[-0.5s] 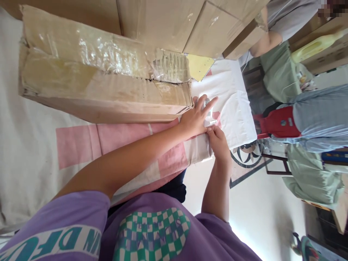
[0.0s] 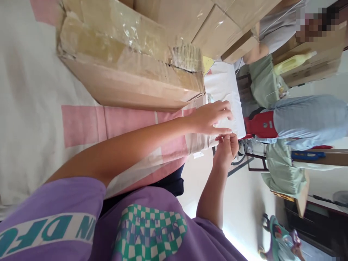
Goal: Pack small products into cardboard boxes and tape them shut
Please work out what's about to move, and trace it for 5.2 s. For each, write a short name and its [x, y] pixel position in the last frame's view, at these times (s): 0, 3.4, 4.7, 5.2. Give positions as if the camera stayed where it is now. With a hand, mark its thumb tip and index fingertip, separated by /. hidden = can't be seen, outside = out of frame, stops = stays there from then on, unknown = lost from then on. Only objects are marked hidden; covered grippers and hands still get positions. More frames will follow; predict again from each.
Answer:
brown cardboard box with worn tape: [133, 62] [162, 70] [167, 69] [167, 69]
right hand: [226, 134]/[223, 136] [173, 99]/[183, 84] [181, 95]/[184, 69] [180, 99]/[183, 78]

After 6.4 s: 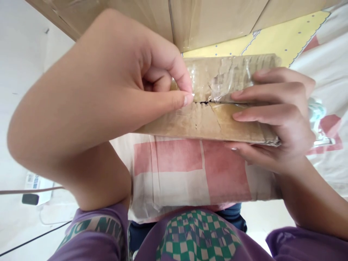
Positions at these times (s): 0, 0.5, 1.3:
left hand: [186, 87]/[181, 101] [191, 97]/[182, 106] [184, 77]/[180, 66]

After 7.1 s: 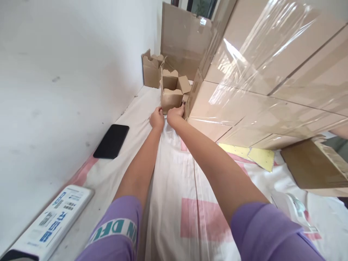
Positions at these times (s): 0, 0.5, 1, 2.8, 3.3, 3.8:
brown cardboard box with notched flaps: [172, 92] [166, 90] [164, 88] hidden outside outside
small green and white carton: hidden [181, 96] [179, 96] outside hidden outside
left hand: [162, 111]/[162, 107] [162, 112]/[159, 102] [163, 113]/[155, 98] unknown

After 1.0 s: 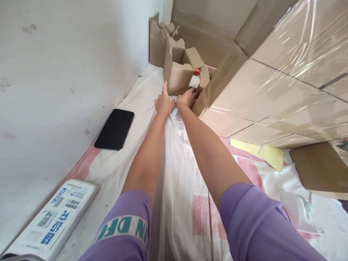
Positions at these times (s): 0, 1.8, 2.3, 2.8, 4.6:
brown cardboard box with notched flaps: [177, 71] hidden outside outside outside
small green and white carton: [194, 83] outside hidden outside outside
right hand: [184, 96]/[188, 92] outside unknown

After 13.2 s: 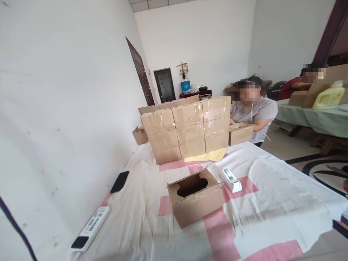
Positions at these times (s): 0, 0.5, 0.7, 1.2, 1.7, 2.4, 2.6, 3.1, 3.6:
brown cardboard box with notched flaps: [196, 197] [196, 197] [196, 197] [196, 192] [198, 188] [184, 181] stops

